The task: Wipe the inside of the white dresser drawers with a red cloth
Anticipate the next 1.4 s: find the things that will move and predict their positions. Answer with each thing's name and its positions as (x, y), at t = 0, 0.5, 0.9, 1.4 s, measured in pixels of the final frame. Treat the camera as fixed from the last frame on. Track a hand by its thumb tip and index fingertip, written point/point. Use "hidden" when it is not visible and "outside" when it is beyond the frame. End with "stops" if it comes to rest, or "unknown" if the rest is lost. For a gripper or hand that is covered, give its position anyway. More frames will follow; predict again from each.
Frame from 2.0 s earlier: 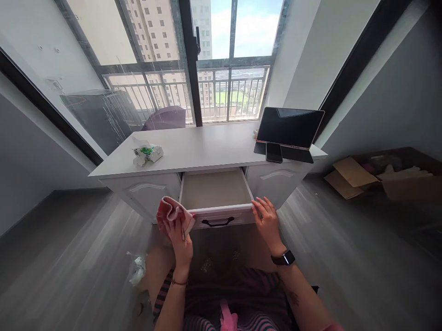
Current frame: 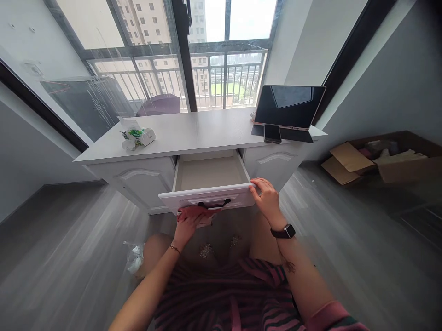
red patterned cloth: (198, 214) (185, 200) (229, 198) (183, 197)
left hand: (193, 222)/(205, 214) (190, 215)/(195, 201) (227, 210)/(238, 200) (183, 210)/(193, 198)

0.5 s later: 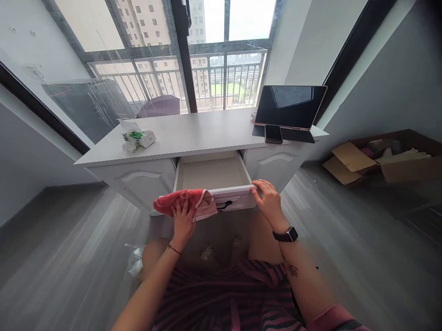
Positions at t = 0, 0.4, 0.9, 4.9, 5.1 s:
red patterned cloth: (186, 202) (231, 200) (184, 198) (188, 221) (185, 222)
white drawer with black handle: (212, 198) (210, 198) (211, 197) (209, 166) (209, 166)
left hand: (191, 217)/(196, 203) (228, 212)/(239, 202) (185, 212)/(194, 200) (179, 222)/(173, 211) (174, 223)/(170, 212)

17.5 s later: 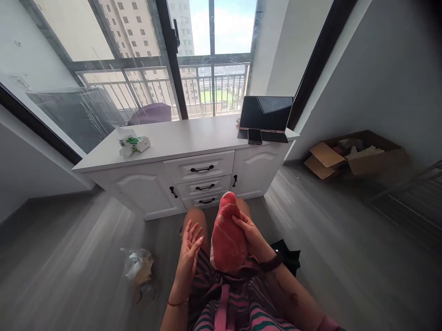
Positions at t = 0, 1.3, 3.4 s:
red patterned cloth: (228, 234) (183, 224) (160, 207)
white drawer with black handle: (201, 166) (201, 166) (204, 182)
left hand: (201, 236)/(193, 219) (188, 231)/(182, 224) (159, 211)/(157, 205)
right hand: (231, 216)/(226, 210) (193, 227)/(192, 222) (206, 193)/(206, 189)

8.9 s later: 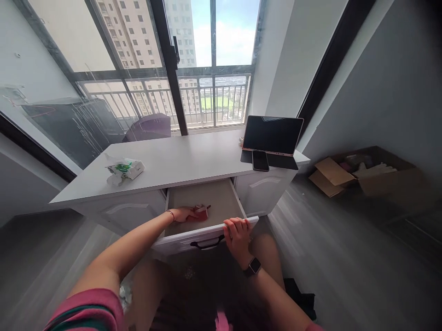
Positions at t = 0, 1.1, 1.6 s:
red patterned cloth: hidden (100, 259) (165, 238)
right hand: (226, 227)/(223, 222) (244, 220)/(241, 218) (244, 220)/(241, 219)

